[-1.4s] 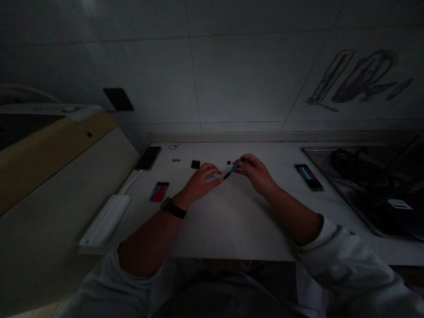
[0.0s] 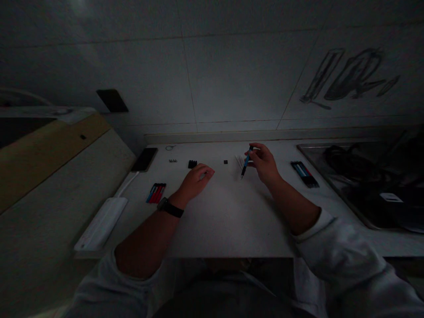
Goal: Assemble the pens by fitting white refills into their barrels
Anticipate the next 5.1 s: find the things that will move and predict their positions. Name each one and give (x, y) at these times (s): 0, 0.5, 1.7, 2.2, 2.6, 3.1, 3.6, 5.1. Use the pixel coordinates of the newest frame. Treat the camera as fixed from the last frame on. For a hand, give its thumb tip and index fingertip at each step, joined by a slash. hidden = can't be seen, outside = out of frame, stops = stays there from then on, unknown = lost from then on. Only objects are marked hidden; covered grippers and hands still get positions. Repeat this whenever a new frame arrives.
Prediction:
blue pen with black grip: (246, 162) (256, 157) hidden (295, 171) (293, 171) (296, 173) (296, 173) hidden
left hand: (213, 172)/(214, 174) (212, 172)/(213, 174) (213, 175)/(214, 176) (213, 174)/(214, 176) (213, 175)/(214, 176) (214, 176)/(214, 178) (213, 175)/(214, 176) (162, 193)/(162, 185)
right hand: (249, 152)/(250, 146) (260, 146)/(262, 140) (283, 164)/(284, 160) (289, 162)/(289, 160) (285, 162)/(286, 160) (289, 165)/(289, 162) (290, 150)/(289, 146) (228, 190)/(223, 189)

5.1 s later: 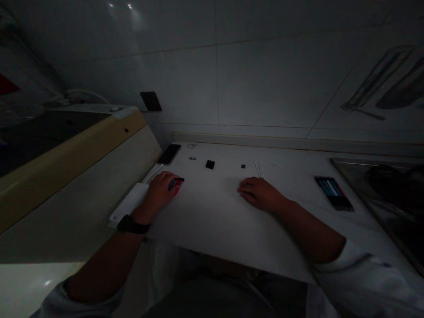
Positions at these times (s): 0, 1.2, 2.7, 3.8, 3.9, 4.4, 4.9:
red pen barrel: (179, 186) (239, 179) (234, 174) (243, 179) (244, 178) (249, 177) (249, 202)
left hand: (179, 186)/(181, 179) (238, 182)/(241, 175) (235, 175)/(234, 174) (240, 183)/(241, 182) (241, 183)/(241, 182) (239, 179)/(240, 174) (232, 173)/(234, 169)
right hand: (242, 194)/(237, 193) (243, 189)/(241, 188) (288, 163)/(289, 162) (245, 178)/(244, 179) (245, 179)/(244, 177) (252, 175)/(252, 173) (247, 191)/(247, 192)

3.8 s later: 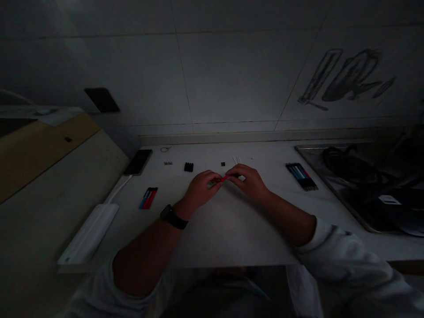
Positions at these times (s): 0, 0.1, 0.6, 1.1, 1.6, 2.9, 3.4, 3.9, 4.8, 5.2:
red pen barrel: (225, 178) (226, 178) (230, 176) (233, 200) stops
black pen grip section: hidden hidden hidden hidden hidden hidden (194, 167) (203, 165) (219, 173) (219, 174)
silver pen tip: hidden hidden hidden hidden hidden hidden (171, 163) (179, 163) (208, 173) (211, 174)
left hand: (223, 183)/(223, 181) (223, 183)/(223, 181) (221, 179)/(221, 173) (213, 174)/(214, 169) (196, 162)/(198, 158) (191, 160)/(190, 162) (177, 156)/(178, 157) (187, 159)/(188, 160) (209, 173)/(209, 174) (211, 174)/(210, 177)
right hand: (227, 177)/(226, 178) (227, 178)/(225, 176) (233, 173)/(233, 170) (230, 189)/(230, 190) (230, 184)/(229, 185) (222, 176)/(217, 174) (201, 168)/(196, 165) (207, 166)/(205, 164) (223, 177)/(220, 174) (222, 177)/(220, 174)

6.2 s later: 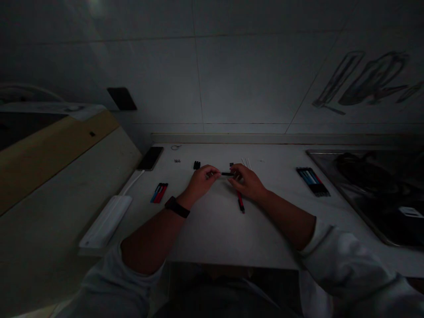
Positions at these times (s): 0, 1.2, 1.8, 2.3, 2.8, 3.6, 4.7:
black pen grip section: (227, 174) (225, 181) (222, 175) (222, 175) (222, 175) (223, 175) (219, 170)
silver pen tip: (220, 174) (219, 183) (216, 178) (215, 177) hidden hidden (212, 174)
small black pen insert: hidden hidden (234, 164) (237, 166) (234, 169) (228, 171) (236, 165)
left hand: (219, 174)/(219, 174) (223, 184)/(223, 181) (221, 177)/(220, 178) (221, 177)/(220, 177) (221, 178)/(220, 177) (222, 179)/(222, 178) (218, 172)/(219, 172)
right hand: (229, 179)/(229, 172) (228, 183)/(224, 180) (238, 168)/(234, 162) (239, 168)/(236, 167) (235, 170)/(232, 169) (229, 173)/(230, 171) (254, 169)/(251, 167)

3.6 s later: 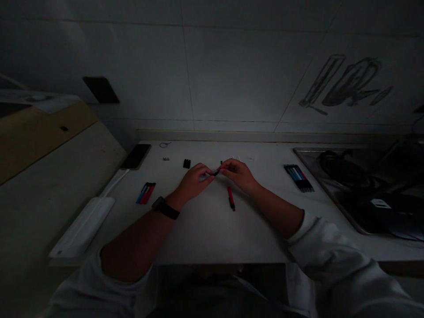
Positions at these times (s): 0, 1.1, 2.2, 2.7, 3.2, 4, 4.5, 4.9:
red pen barrel: (231, 198) (231, 198) (231, 198) (231, 198) (231, 198) (231, 198) (225, 181) (230, 167)
black pen grip section: (214, 173) (210, 168) (211, 171) (213, 173) (210, 168) (205, 164) stops
white pen refill: hidden (241, 165) (228, 166) (225, 171) (220, 164) (215, 158) stops
small black pen insert: (219, 169) (227, 163) (227, 163) (227, 163) (227, 163) (227, 163) (227, 163) hidden
left hand: (213, 177)/(213, 177) (209, 170)/(210, 171) (211, 173)/(209, 171) (213, 176)/(211, 174) (209, 172)/(208, 170) (204, 167)/(204, 165) stops
right hand: (219, 171)/(221, 169) (245, 166)/(241, 165) (232, 167)/(228, 167) (228, 171)/(225, 172) (224, 169)/(220, 162) (228, 173)/(233, 176) (222, 176)/(226, 180) (229, 166)/(227, 165)

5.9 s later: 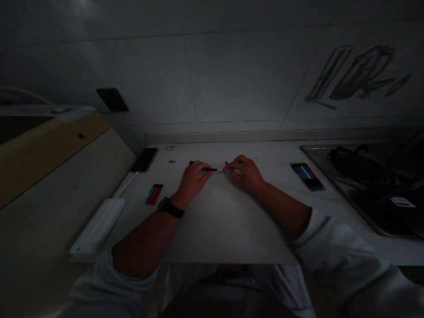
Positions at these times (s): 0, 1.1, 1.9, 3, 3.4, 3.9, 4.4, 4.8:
red pen barrel: (229, 168) (226, 173) (226, 173) (224, 169) (221, 158) (224, 161) (223, 168) (223, 168)
left hand: (211, 172)/(211, 169) (214, 173)/(214, 177) (213, 174)/(212, 175) (210, 171)/(210, 173) (205, 166)/(204, 168) (206, 167)/(206, 169) (210, 172)/(209, 170) (210, 170)/(210, 172)
right hand: (230, 171)/(226, 166) (225, 174)/(221, 173) (224, 174)/(222, 173) (226, 171)/(225, 163) (233, 163)/(230, 155) (234, 164)/(233, 156) (230, 167)/(228, 165) (230, 167)/(228, 165)

